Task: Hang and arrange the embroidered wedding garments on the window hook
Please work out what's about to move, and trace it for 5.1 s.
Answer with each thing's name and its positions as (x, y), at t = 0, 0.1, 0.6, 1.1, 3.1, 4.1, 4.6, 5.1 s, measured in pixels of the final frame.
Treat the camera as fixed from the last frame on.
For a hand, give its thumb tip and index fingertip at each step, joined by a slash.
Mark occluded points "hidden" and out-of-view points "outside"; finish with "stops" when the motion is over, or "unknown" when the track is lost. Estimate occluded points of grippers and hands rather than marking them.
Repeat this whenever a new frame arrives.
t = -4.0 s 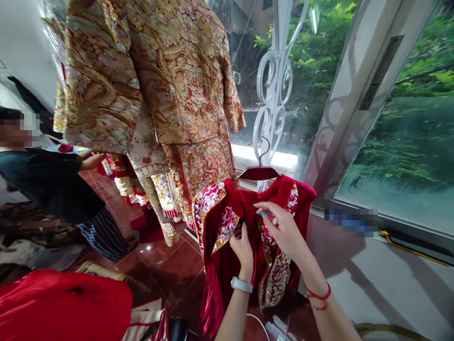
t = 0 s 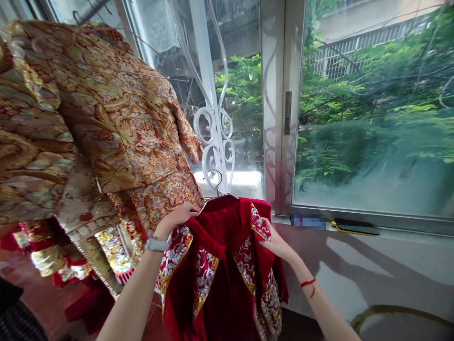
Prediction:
red embroidered velvet cape: (226, 265) (224, 264) (232, 273) (237, 281) (237, 271) (241, 281) (250, 282) (250, 274)
left hand: (198, 214)/(196, 218) (193, 208)/(195, 213) (181, 223)/(184, 218) (196, 282)/(194, 270) outside outside outside (215, 270)/(208, 267)
right hand: (262, 240)/(257, 220) (268, 237)/(260, 219) (277, 203)/(261, 194) (270, 249)/(265, 238) (250, 272)/(247, 269) (260, 317)/(258, 327) unknown

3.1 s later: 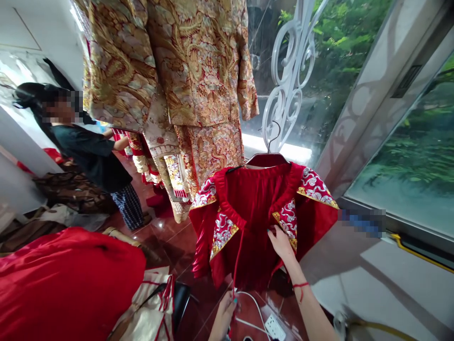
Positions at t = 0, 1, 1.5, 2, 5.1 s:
red embroidered velvet cape: (257, 223) (257, 231) (264, 236) (268, 230) (259, 233)
left hand: (237, 298)/(239, 300) (244, 277)/(243, 277) (234, 281)/(233, 282) (240, 213)/(235, 209) (260, 224)/(259, 232)
right hand: (269, 228)/(267, 225) (265, 261)/(260, 265) unknown

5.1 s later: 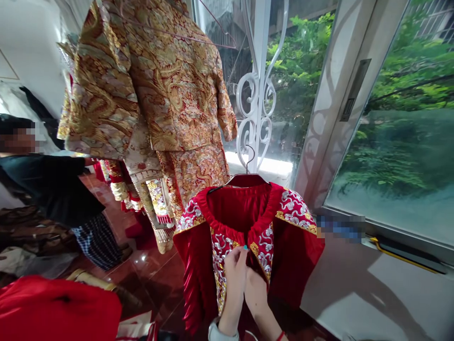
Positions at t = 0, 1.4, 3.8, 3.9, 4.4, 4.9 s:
red embroidered velvet cape: (248, 256) (247, 253) (248, 261) (247, 264) (248, 255) (234, 251)
left hand: (247, 246)/(247, 255) (233, 248)/(235, 251) (214, 290)/(219, 284) (185, 238)/(189, 231) unknown
right hand: (245, 274)/(242, 282) (245, 249)/(241, 252) (232, 215)/(241, 221) (232, 215)/(241, 221) (232, 213)/(240, 219) (227, 212)/(237, 217)

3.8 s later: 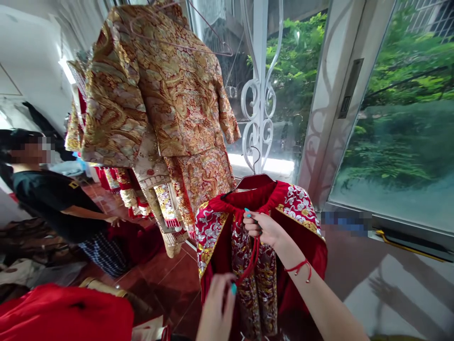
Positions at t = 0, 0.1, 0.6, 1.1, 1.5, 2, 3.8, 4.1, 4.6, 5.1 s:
red embroidered velvet cape: (259, 256) (258, 258) (259, 250) (245, 247) (251, 250) (254, 254) (257, 244) (258, 243) (254, 249) (252, 245)
left hand: (230, 285)/(233, 279) (199, 236)/(201, 230) unknown

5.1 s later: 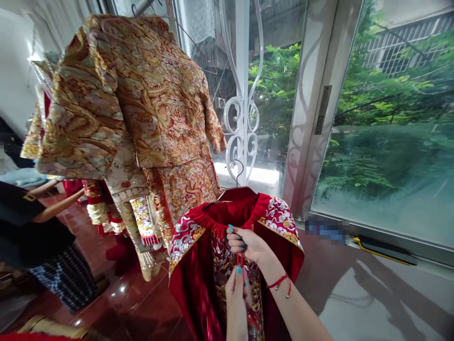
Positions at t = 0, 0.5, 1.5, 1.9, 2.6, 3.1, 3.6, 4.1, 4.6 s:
red embroidered velvet cape: (238, 265) (241, 268) (237, 277) (237, 277) (240, 276) (244, 271) (236, 268) (238, 266) (240, 267)
left hand: (243, 268)/(246, 277) (227, 274)/(228, 290) (219, 258)/(227, 276) (226, 237)/(235, 224) (228, 237)/(232, 249) (191, 225)/(196, 212) (119, 274)/(106, 270) (173, 258)/(153, 255) (221, 269)/(222, 253)
right hand: (225, 229)/(233, 234) (233, 231)/(227, 238) (237, 244)/(220, 237) (241, 243)/(225, 239) (241, 234)/(229, 239) (244, 240)/(235, 249) (278, 221)/(277, 230) (271, 236)/(265, 230) (248, 231)/(247, 235)

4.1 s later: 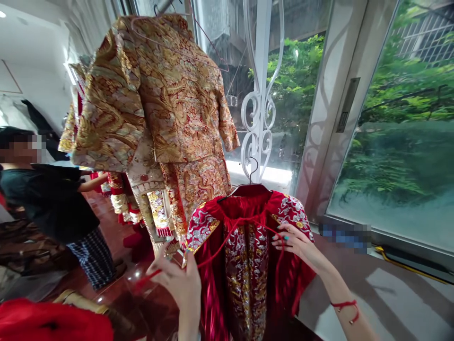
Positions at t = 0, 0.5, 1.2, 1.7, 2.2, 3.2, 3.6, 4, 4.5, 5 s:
red embroidered velvet cape: (250, 263) (251, 265) (256, 269) (252, 265) (247, 264) (250, 270) (250, 273) (249, 275) (245, 260) (252, 257)
left hand: (187, 249)/(169, 244) (233, 264)/(233, 248) (237, 230)/(227, 244) (233, 232)/(233, 236) (242, 227)/(243, 215) (222, 227)/(227, 231) (235, 224)/(232, 228) (228, 230)/(227, 236) (214, 225)/(207, 201) (207, 218)/(209, 201)
right hand: (284, 236)/(278, 230) (260, 229)/(259, 233) (274, 224)/(271, 231) (282, 226)/(271, 223) (250, 214)/(248, 218) (266, 214)/(263, 218) (258, 213)/(260, 218) (265, 221)/(268, 230) (287, 229)/(293, 206) (305, 203)/(293, 190)

